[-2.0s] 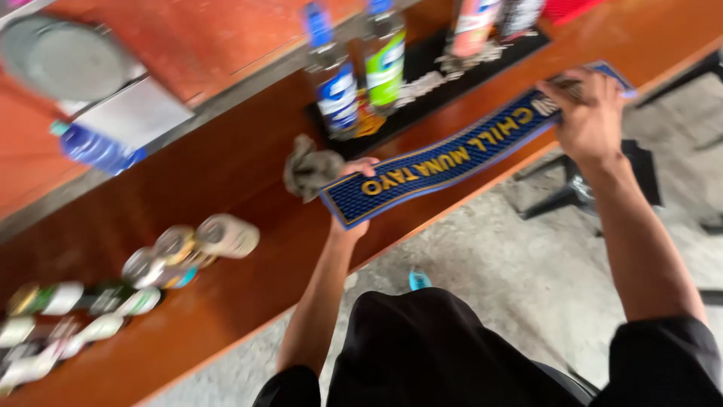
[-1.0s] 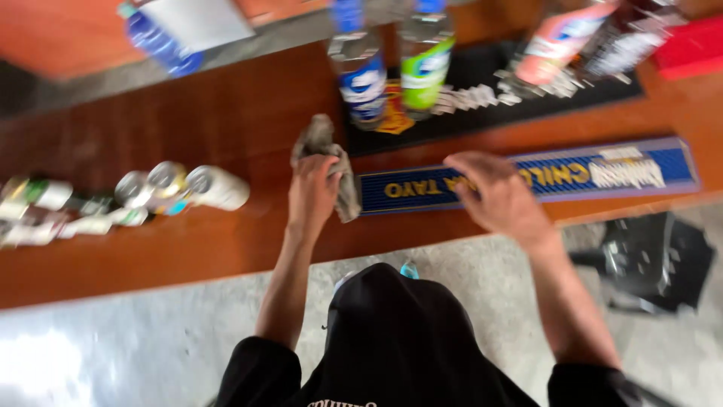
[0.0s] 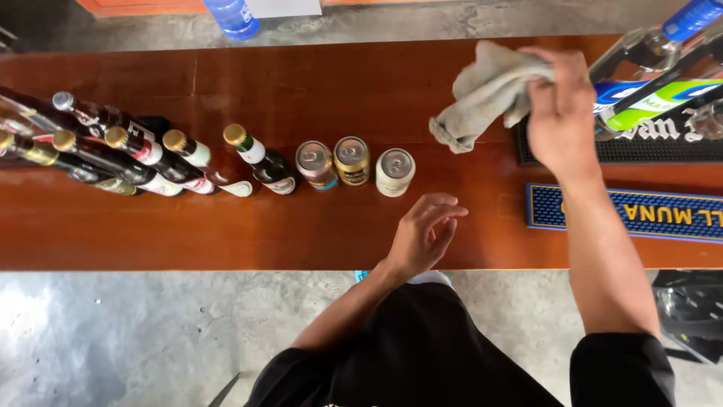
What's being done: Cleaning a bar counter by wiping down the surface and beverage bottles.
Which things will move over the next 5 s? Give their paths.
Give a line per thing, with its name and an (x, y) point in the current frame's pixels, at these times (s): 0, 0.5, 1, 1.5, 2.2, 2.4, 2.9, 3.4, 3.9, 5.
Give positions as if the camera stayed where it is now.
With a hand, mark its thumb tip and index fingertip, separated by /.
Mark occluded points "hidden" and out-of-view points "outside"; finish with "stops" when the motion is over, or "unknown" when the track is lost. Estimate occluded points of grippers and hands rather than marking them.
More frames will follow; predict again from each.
gray cleaning cloth: (488, 94) (440, 138) (418, 132) (343, 131) (237, 140) (280, 135) (392, 97) (442, 98) (308, 133) (303, 137)
left hand: (451, 221)/(463, 210) (421, 238)/(429, 228) (383, 244)/(387, 236) (361, 260)/(364, 248) (215, 143)/(211, 120) (261, 91)/(259, 74) (351, 138)/(366, 80) (391, 121)/(414, 87) (284, 68)/(281, 67) (262, 145)/(272, 128)
right hand: (527, 87)/(516, 58) (443, 156)/(425, 142) (398, 168)/(391, 129) (341, 175)/(313, 142) (243, 185)/(209, 156) (262, 170)/(241, 149) (360, 127)/(382, 78) (403, 107)/(439, 66) (283, 140)/(287, 107) (282, 182)/(261, 159)

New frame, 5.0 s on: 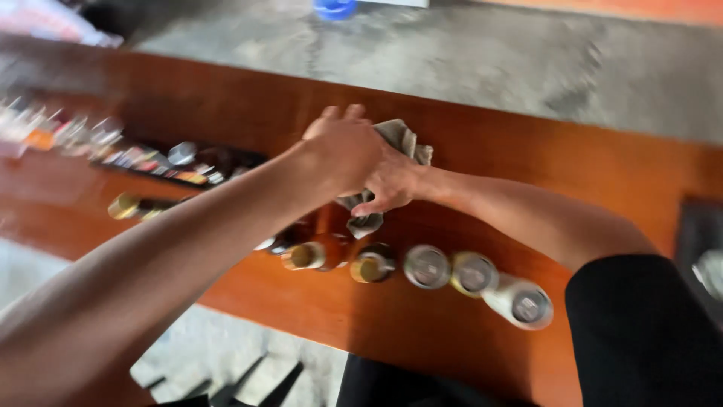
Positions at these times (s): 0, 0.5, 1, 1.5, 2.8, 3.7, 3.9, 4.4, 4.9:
gray cleaning cloth: (390, 164) (513, 182) (591, 200) (480, 198) (526, 184) (571, 112) (542, 151) (568, 225) (587, 280)
left hand: (348, 185)/(362, 161) (435, 199)/(472, 148) (533, 212)/(585, 172) (418, 226)/(441, 193) (457, 129)/(457, 130) (541, 169)/(574, 154) (586, 196)/(630, 179) outside outside
right hand: (356, 212)/(334, 177) (472, 231)/(483, 158) (536, 231)/(609, 171) (432, 246)/(429, 175) (495, 214)/(510, 168) (537, 114)/(573, 77) (504, 167)/(536, 127) (528, 246)/(558, 204) (547, 303)/(572, 258)

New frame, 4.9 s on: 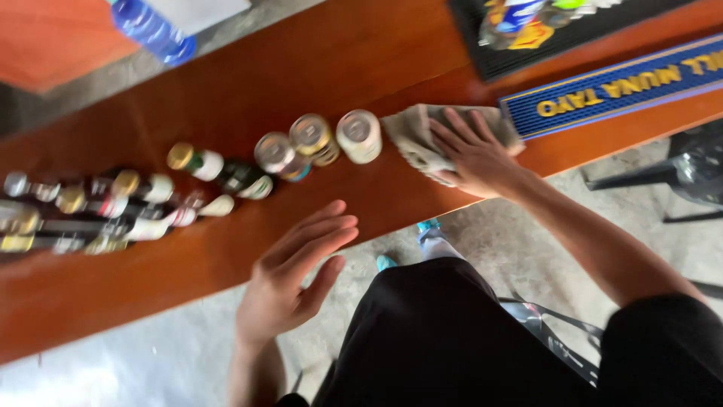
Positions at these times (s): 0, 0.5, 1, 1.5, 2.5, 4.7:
blue Embassy bar mat: (655, 79) (655, 79) (655, 79) (655, 79) (655, 79) outside
gray cleaning cloth: (450, 140) (379, 223) (236, 276) (317, 234) (482, 172) outside
left hand: (342, 255)/(352, 229) (333, 274)/(326, 250) (219, 292)/(200, 281) (356, 236)/(334, 207) (512, 180)/(507, 155) outside
right hand: (435, 177)/(429, 130) (370, 279)/(340, 249) (248, 308)/(231, 298) (358, 257)/(344, 238) (625, 137)/(634, 62) outside

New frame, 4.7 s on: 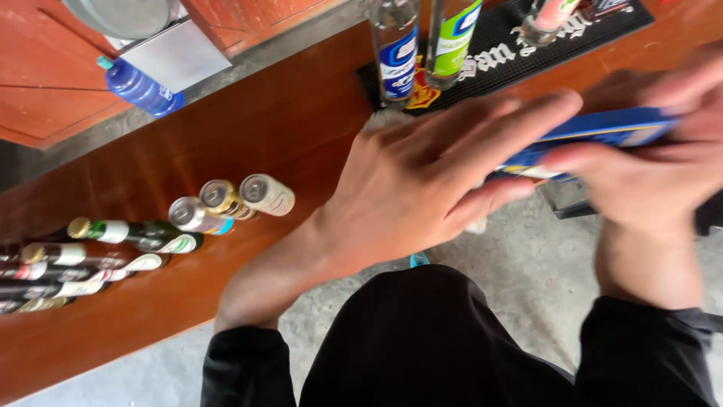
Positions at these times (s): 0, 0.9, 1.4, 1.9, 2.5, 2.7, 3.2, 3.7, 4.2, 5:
blue Embassy bar mat: (576, 136) (433, 105) (239, 101) (191, 142) (252, 178) (267, 176) (301, 199) (318, 215) (343, 227) (328, 229)
gray cleaning cloth: (390, 120) hidden hidden (12, 247) (57, 261) (87, 270) (129, 281) (137, 288) (158, 298) (148, 276)
right hand: (570, 155)/(630, 102) (468, 184)/(479, 179) (383, 139)/(388, 118) (271, 105)/(277, 87) (335, 154)/(332, 123) (341, 135)/(339, 99) (372, 130)/(383, 127) (400, 152)/(409, 150) (438, 158)/(447, 164) (406, 218)/(392, 172)

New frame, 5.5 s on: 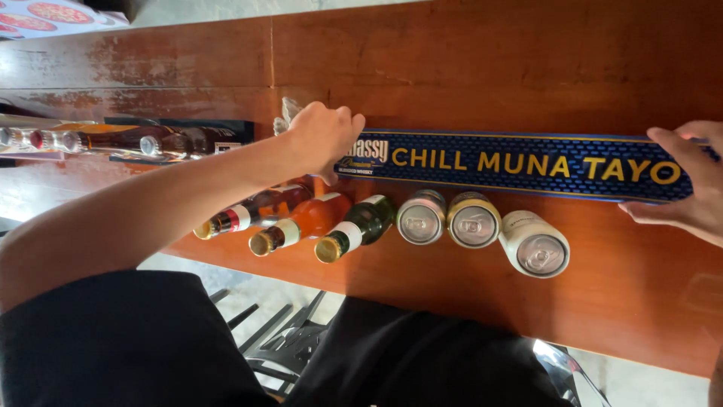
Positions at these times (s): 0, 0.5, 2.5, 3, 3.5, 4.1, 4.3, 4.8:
blue Embassy bar mat: (497, 163) (507, 157) (458, 160) stops
gray cleaning cloth: (289, 118) (286, 114) hidden (417, 322) (401, 286) (431, 311) stops
white beverage can: (534, 244) (534, 244) (534, 244) (534, 244) (534, 244) (481, 251) (530, 238) (658, 178)
right hand: (631, 203)/(666, 145) (637, 183)/(680, 140) (681, 284)/outside (403, 330)/(407, 311) (457, 321)/(469, 320) (467, 260)/(518, 227) (511, 247)/(560, 211) (624, 185)/(714, 161)

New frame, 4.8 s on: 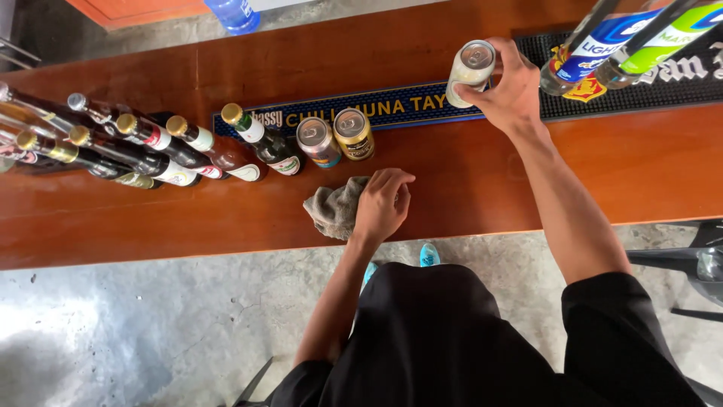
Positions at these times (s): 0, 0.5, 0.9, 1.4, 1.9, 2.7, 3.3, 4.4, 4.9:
gold beverage can: (354, 133) (367, 130) (377, 118) (430, 78) (429, 77) (432, 76) (426, 85) stops
silver-pink and teal can: (319, 142) (319, 142) (319, 142) (319, 142) (319, 142) (319, 142) (319, 142) (330, 58) (347, 63)
left hand: (404, 186)/(410, 177) (376, 145)/(369, 107) (379, 130)/(381, 90) (432, 90)/(440, 42) (428, 93)/(442, 39) (432, 90)/(445, 40) (429, 102)/(438, 35) (376, 104)/(384, 59) (390, 115)/(380, 71)
right hand: (458, 85)/(484, 48) (453, 100)/(498, 46) (465, 111)/(485, 80) (468, 86)/(475, 28) (473, 86)/(464, 37) (471, 85)/(458, 36) (462, 98)/(456, 34) (456, 107)/(471, 47) (456, 107)/(469, 48)

